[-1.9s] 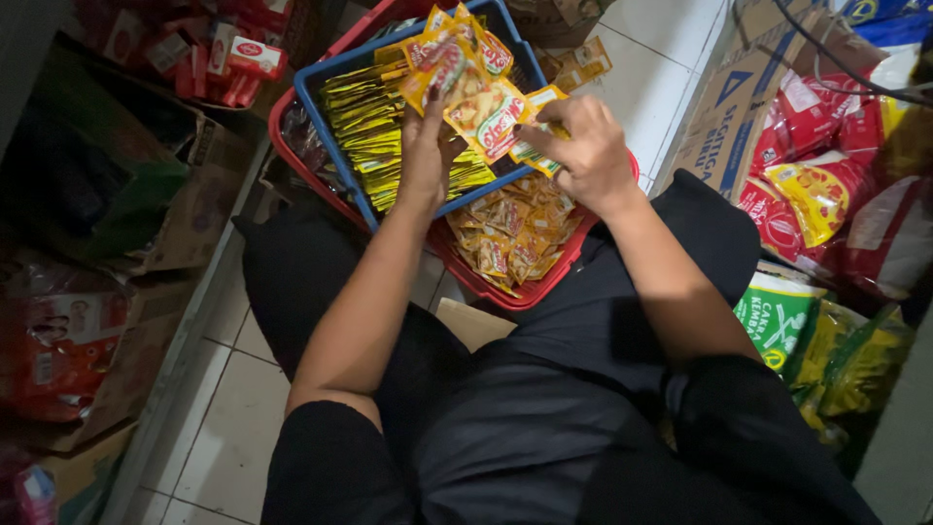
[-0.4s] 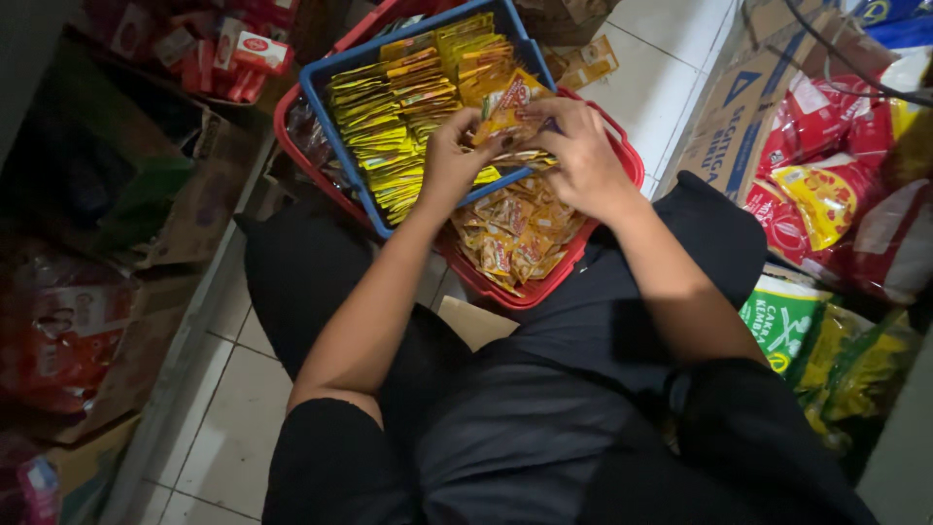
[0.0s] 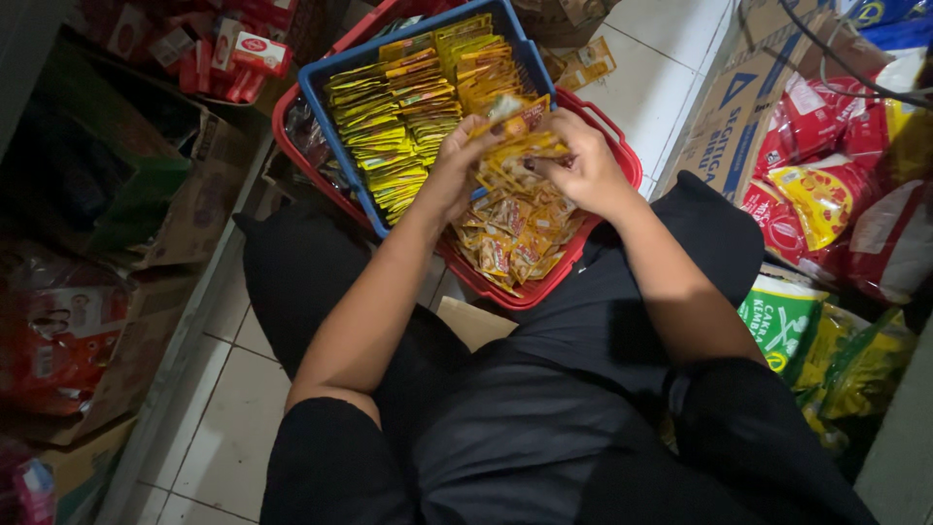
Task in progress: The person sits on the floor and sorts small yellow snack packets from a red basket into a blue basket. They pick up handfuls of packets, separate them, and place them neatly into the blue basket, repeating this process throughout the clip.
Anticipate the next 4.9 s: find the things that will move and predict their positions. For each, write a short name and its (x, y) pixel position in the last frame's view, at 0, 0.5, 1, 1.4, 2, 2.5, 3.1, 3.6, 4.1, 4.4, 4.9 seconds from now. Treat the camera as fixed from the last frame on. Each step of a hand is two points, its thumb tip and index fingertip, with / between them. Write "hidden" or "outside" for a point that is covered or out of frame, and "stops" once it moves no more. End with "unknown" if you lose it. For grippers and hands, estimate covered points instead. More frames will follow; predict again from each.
bunch of yellow snack packets: (518, 134) (530, 133) (531, 148) (526, 139) (508, 124) (607, 98) (554, 113) (529, 123) (515, 155) (499, 159) (503, 170)
left hand: (494, 137)/(496, 125) (496, 136)/(506, 112) (508, 150)/(514, 133) (484, 123)/(490, 110) (464, 122)/(478, 107) (493, 142)/(503, 124) (479, 139)/(495, 114) (465, 96)/(471, 81) (512, 139)/(518, 130) (510, 147)/(509, 134) (518, 170)/(514, 148)
right hand: (537, 168)/(537, 137) (573, 129)/(565, 109) (554, 163)/(547, 114) (559, 135)/(557, 111) (538, 130)/(521, 118) (643, 89)/(615, 68) (586, 99)/(557, 88) (553, 115)/(540, 99) (523, 154)/(567, 65) (511, 223)/(501, 114) (517, 216)/(501, 117)

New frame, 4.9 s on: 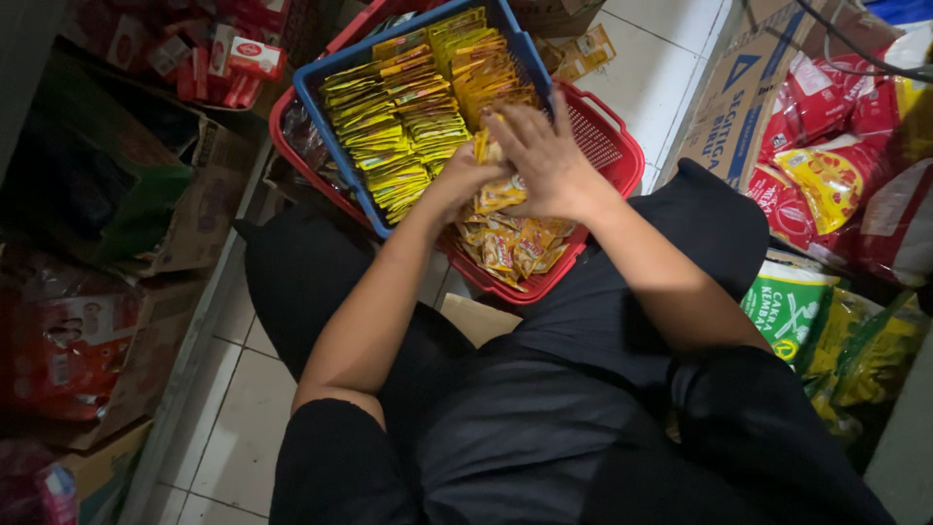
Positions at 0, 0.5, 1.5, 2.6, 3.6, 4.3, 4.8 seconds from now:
bunch of yellow snack packets: (497, 168) (493, 175) (499, 128) (499, 133) (498, 129) (507, 128) (507, 128)
left hand: (513, 167)/(508, 144) (502, 166)/(503, 137) (510, 225)/(494, 167) (511, 226)/(491, 168) (506, 241)/(493, 179) (511, 241)/(491, 179) (515, 238)/(495, 175)
right hand: (512, 214)/(492, 114) (503, 232)/(483, 125) (526, 137)/(511, 115) (516, 136)/(514, 98) (496, 145)/(511, 104) (538, 120)/(541, 106) (529, 104)/(533, 85)

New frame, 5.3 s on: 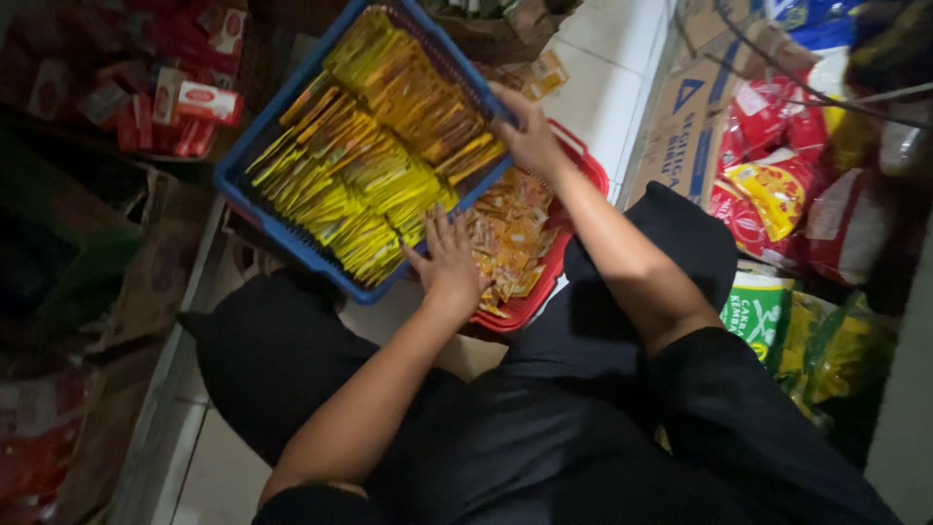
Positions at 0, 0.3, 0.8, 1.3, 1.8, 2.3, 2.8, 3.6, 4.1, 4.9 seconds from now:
blue plastic basket: (367, 143) (373, 154) (380, 163) stops
bunch of yellow snack packets: hidden hidden hidden hidden (538, 191) (526, 184) (506, 203) (558, 134) (509, 146) (508, 160)
left hand: (489, 282)/(456, 214) (490, 281)/(459, 218) (485, 276)/(457, 218) (502, 317)/(495, 259) (491, 311)/(482, 272) (490, 309)/(479, 272) (500, 315)/(496, 280) (514, 210)/(488, 170) (510, 188)/(512, 169) (499, 189)/(504, 173)
right hand: (497, 125)/(491, 89) (485, 124)/(485, 97) (525, 120)/(516, 131) (506, 187)/(508, 179) (520, 175)/(526, 188) (504, 169)/(501, 177) (514, 189)/(507, 193) (577, 129)/(576, 105) (530, 155)/(522, 132) (567, 155)/(557, 142)

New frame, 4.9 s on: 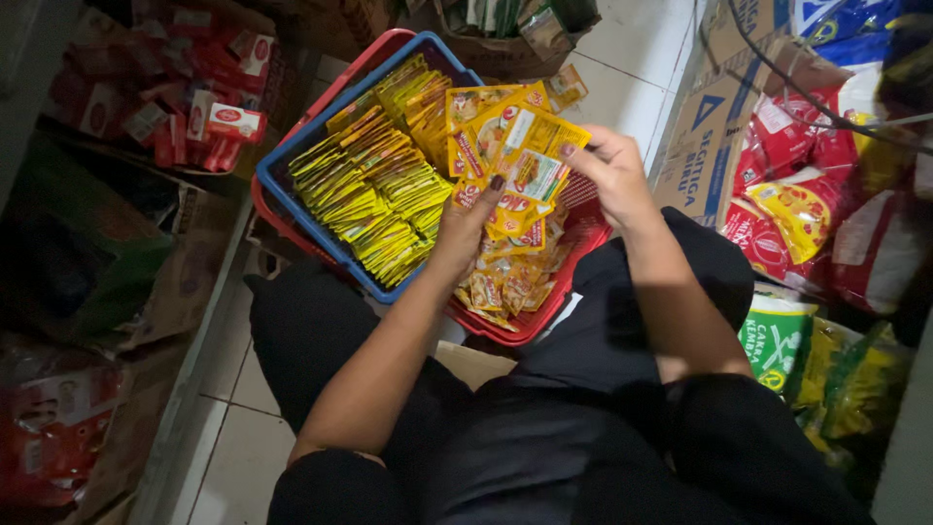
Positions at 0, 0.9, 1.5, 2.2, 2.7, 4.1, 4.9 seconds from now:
left hand: (497, 186)/(504, 171) (484, 188)/(492, 173) (477, 179)/(496, 168) (485, 178)/(489, 166) (485, 188)/(483, 176) (468, 176)/(475, 172) (471, 174)/(477, 159)
right hand: (567, 152)/(557, 138) (549, 177)/(536, 170) (543, 155)/(538, 130) (532, 156)/(535, 141) (531, 172)/(532, 150) (531, 189)/(534, 153) (549, 157)/(547, 131)

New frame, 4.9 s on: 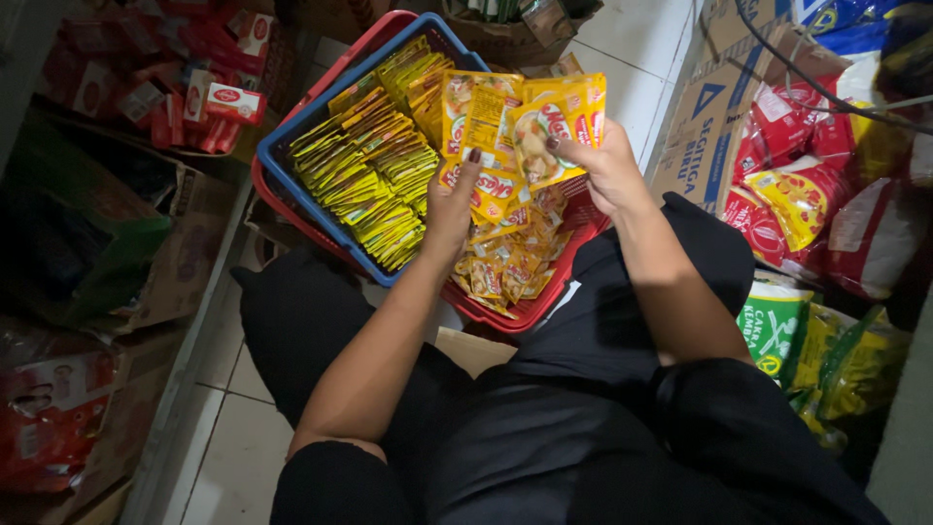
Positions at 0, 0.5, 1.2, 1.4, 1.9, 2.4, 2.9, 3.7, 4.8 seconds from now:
bunch of yellow snack packets: (513, 141) (509, 144) (475, 147) (502, 159) (512, 236) (526, 185) (525, 133) (531, 157) (518, 147)
left hand: (474, 161)/(481, 147) (449, 145)/(471, 137) (435, 153)/(449, 148) (472, 161)/(485, 158) (512, 206)/(528, 211) (501, 179)/(509, 187) (471, 145)/(480, 145) (468, 143)/(482, 150) (482, 155)/(476, 138)
right hand: (554, 146)/(552, 120) (553, 151)/(549, 126) (546, 207)/(532, 189) (557, 219)/(543, 204) (540, 233)/(516, 191) (580, 170)/(580, 148) (570, 133)/(565, 105) (571, 163)/(561, 137) (561, 146)/(556, 114)

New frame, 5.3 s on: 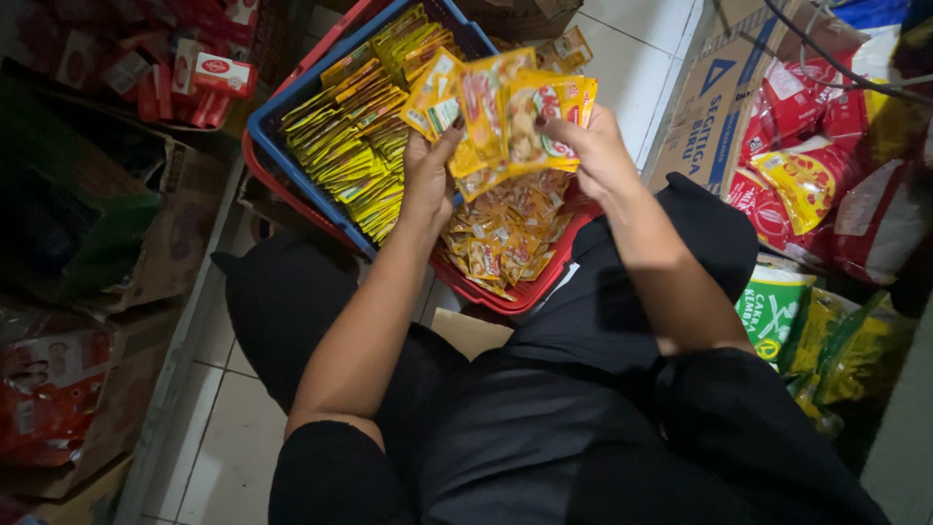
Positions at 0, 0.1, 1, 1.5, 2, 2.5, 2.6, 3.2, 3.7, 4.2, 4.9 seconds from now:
bunch of yellow snack packets: (500, 117) (492, 113) (487, 149) (462, 122) (459, 112) (476, 117) (480, 114) (451, 124) (488, 136) (499, 161) (474, 114)
left hand: (457, 128)/(447, 108) (461, 129)/(439, 102) (472, 146)/(469, 130) (425, 118)/(419, 98) (414, 116)/(425, 98) (450, 130)/(443, 115) (438, 117)/(441, 122) (415, 131)/(425, 117) (466, 143)/(477, 129) (487, 164)/(497, 160) (435, 129)/(441, 117)
right hand: (543, 127)/(537, 105) (531, 128)/(531, 103) (530, 180)/(521, 136) (554, 166)/(555, 133) (563, 120)/(552, 97) (517, 149)/(520, 121) (526, 143)/(528, 115) (528, 172)/(501, 139) (540, 192)/(527, 174) (519, 206)/(514, 185) (600, 104)/(580, 78)

